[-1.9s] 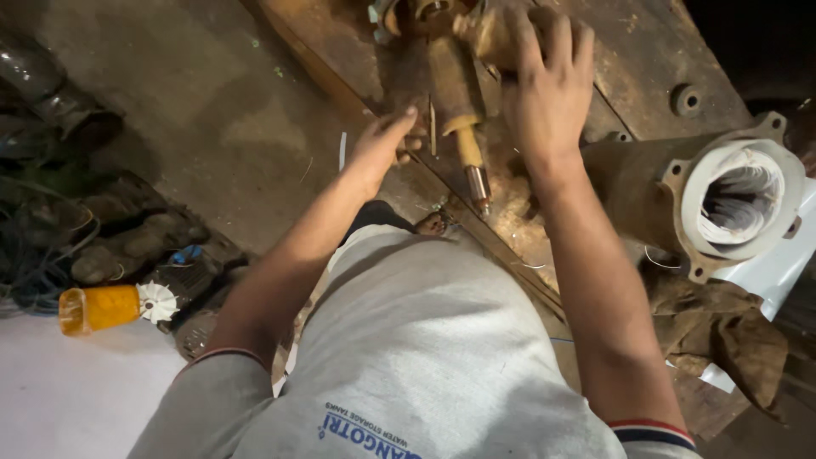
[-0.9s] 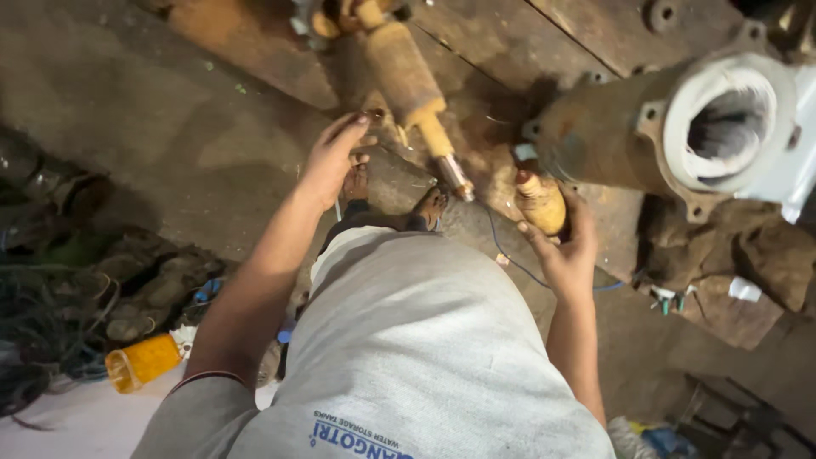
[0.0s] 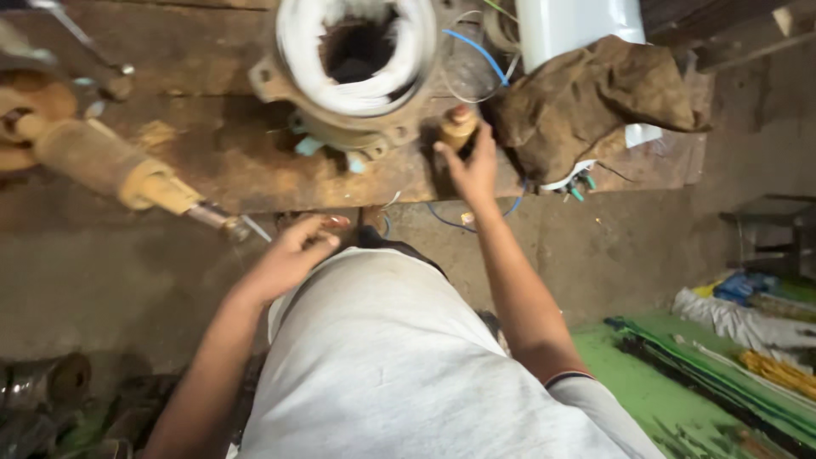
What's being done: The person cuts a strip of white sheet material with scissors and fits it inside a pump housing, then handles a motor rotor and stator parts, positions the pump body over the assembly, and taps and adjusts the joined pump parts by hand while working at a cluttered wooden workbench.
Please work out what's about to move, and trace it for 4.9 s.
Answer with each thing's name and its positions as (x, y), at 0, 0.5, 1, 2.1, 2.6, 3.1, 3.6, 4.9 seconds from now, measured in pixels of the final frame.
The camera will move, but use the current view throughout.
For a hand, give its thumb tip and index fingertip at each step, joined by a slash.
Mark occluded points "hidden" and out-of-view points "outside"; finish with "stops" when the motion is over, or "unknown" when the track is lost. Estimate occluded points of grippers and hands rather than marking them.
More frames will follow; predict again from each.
spool of tan thread: (458, 129) (455, 128) (455, 128) (489, 59) outside outside stops
brown rag: (593, 105) (602, 88) (579, 110) (610, 96) stops
green motor housing with white windings and blue cable: (354, 64) (354, 64) (354, 64) (354, 64) (354, 64) (351, 55) (287, 122) (298, 114)
left hand: (337, 240)/(345, 223) (524, 187)/(525, 142) (543, 122)/(543, 115) (282, 150)/(282, 143) (285, 114)/(261, 96) (279, 72)/(301, 43) (245, 111)/(274, 90) (255, 91)/(286, 71)
right hand: (439, 145)/(471, 117) (539, 114)/(553, 92) (569, 128)/(568, 120) (487, 71)/(488, 47) outside outside (382, 78)/(344, 45) (354, 113)/(351, 46)

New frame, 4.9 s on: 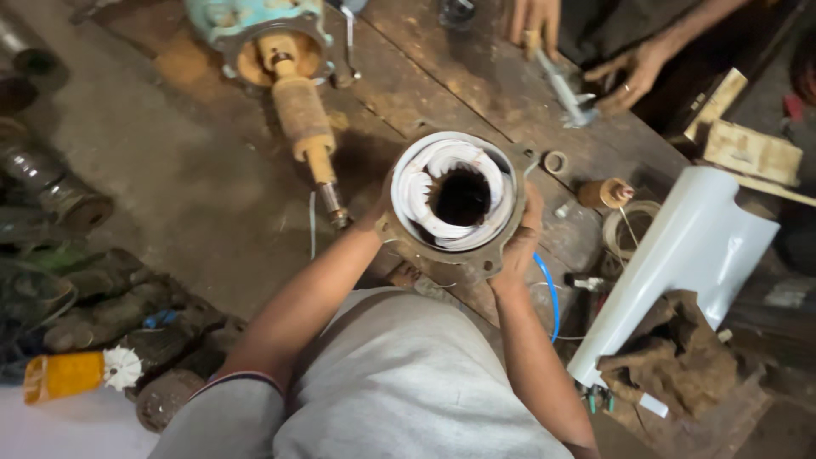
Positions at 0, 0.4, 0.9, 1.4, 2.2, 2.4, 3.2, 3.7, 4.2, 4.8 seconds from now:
green motor housing with white windings and blue cable: (453, 198) (463, 198) (465, 204) (453, 198) (444, 197) (446, 194) (477, 204) (517, 210) (513, 210) (495, 212)
left hand: (419, 153)/(449, 156) (423, 151)/(453, 153) (411, 156)/(440, 158) (406, 146)/(436, 147) (401, 145)/(433, 145) (402, 148)/(434, 147) (420, 140)/(452, 136) (458, 156)/(480, 152) (453, 159)/(470, 150) unknown
right hand: (482, 221)/(513, 180) (489, 220)/(522, 182) (495, 231)/(525, 188) (520, 236)/(512, 182) (513, 230)/(507, 181) (517, 227)/(510, 185) (579, 298)/(554, 270) (573, 302)/(553, 271) (548, 248)/(530, 230) (541, 223)/(528, 219)

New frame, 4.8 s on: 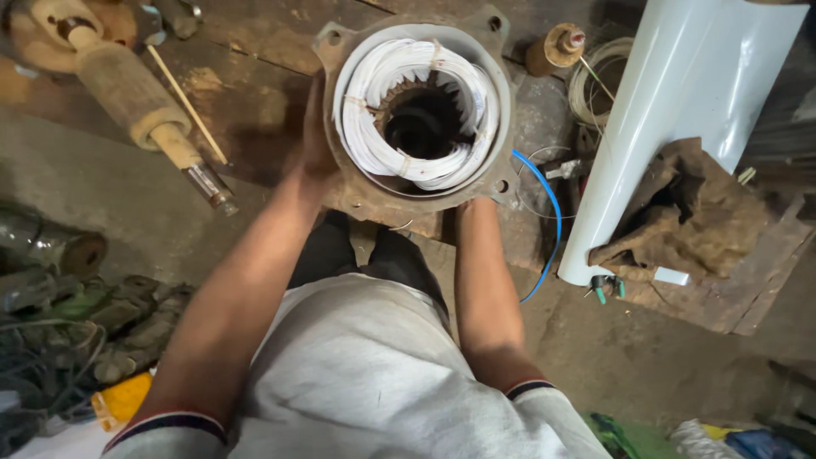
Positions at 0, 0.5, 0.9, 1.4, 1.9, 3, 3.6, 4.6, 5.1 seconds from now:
green motor housing with white windings and blue cable: (418, 117) (385, 171) (413, 185) (421, 168) (420, 170) (390, 253) (307, 276) (207, 209) (178, 167)
right hand: (493, 109)/(477, 108) (547, 197)/(522, 211) (557, 222)/(527, 233) (526, 213)/(520, 207) (529, 211)/(521, 219) (521, 311)/(505, 337) (401, 364)/(392, 391) (261, 300)/(257, 337) (238, 228)/(234, 273)

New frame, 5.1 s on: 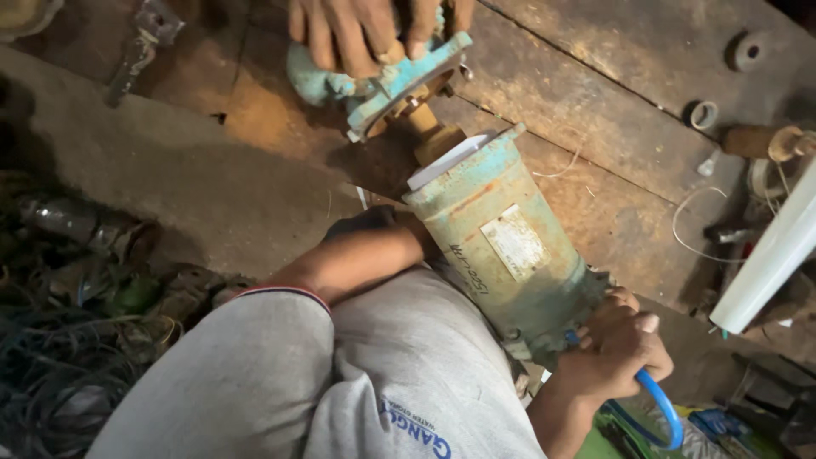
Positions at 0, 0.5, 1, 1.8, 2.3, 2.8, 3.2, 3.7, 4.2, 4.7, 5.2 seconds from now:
green motor housing with white windings and blue cable: (504, 242) (495, 209) (523, 194) (512, 196) (522, 173) (514, 178) (501, 176) (517, 162) (512, 155) (503, 150) (503, 150)
right hand: (651, 327)/(607, 352) (647, 287)/(605, 313) (685, 256)/(639, 290) (668, 273)/(617, 304) (702, 207)/(659, 255) (662, 250)/(621, 273) (649, 243)/(613, 274) (663, 199)/(631, 230) (632, 193)/(616, 207) (611, 248)/(652, 184) (643, 209)/(619, 152)

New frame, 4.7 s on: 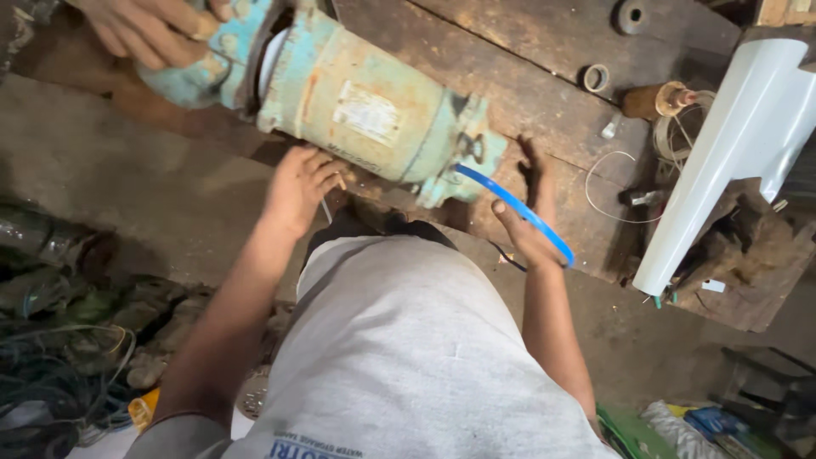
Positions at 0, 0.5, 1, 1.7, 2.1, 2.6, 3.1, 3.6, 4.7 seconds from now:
green motor housing with white windings and blue cable: (376, 108) (376, 108) (382, 107) (390, 118) (375, 118) (371, 105) (384, 106) (512, 164) (520, 161)
turquoise pump body with rusty rotor: (210, 54) (210, 54) (210, 54) (253, 43) (219, 31) (253, 47) (246, 49) (387, 91) (385, 104)
left hand: (306, 150)/(325, 150) (287, 162)/(295, 147) (91, 45)/(67, 19) outside outside (131, 1)/outside (135, 10)/(163, 4) (317, 54)/(329, 36) (449, 171)/(429, 116)
right hand: (492, 201)/(531, 138) (516, 159)/(503, 111) (526, 127)/(488, 102) (527, 124)/(503, 111) (508, 120)/(487, 111) (507, 105)/(484, 97) (509, 115)/(487, 104) (618, 181)/(594, 160) (627, 174)/(589, 156)

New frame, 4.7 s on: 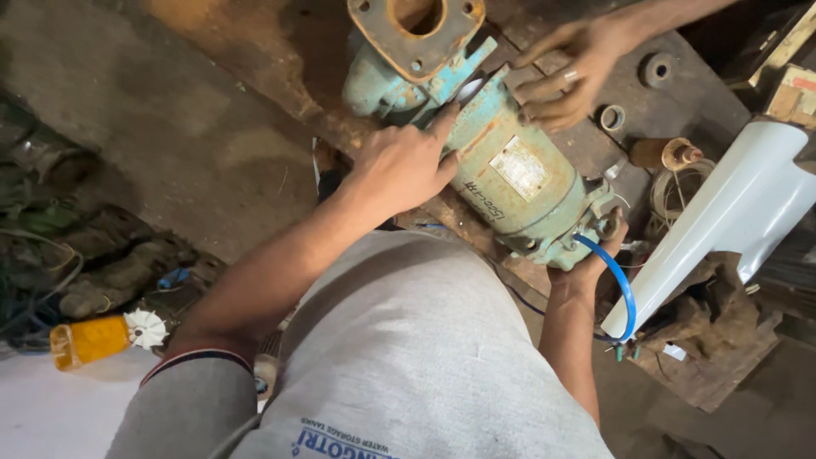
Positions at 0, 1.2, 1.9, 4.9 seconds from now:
green motor housing with white windings and blue cable: (525, 172) (526, 167) (492, 167) (507, 179)
left hand: (456, 157)/(450, 98) (426, 190)/(411, 148) (344, 56)/(326, 8) outside
right hand: (622, 214)/(590, 190) (627, 224)/(594, 195) (608, 241)/(581, 215) (619, 243)/(586, 209)

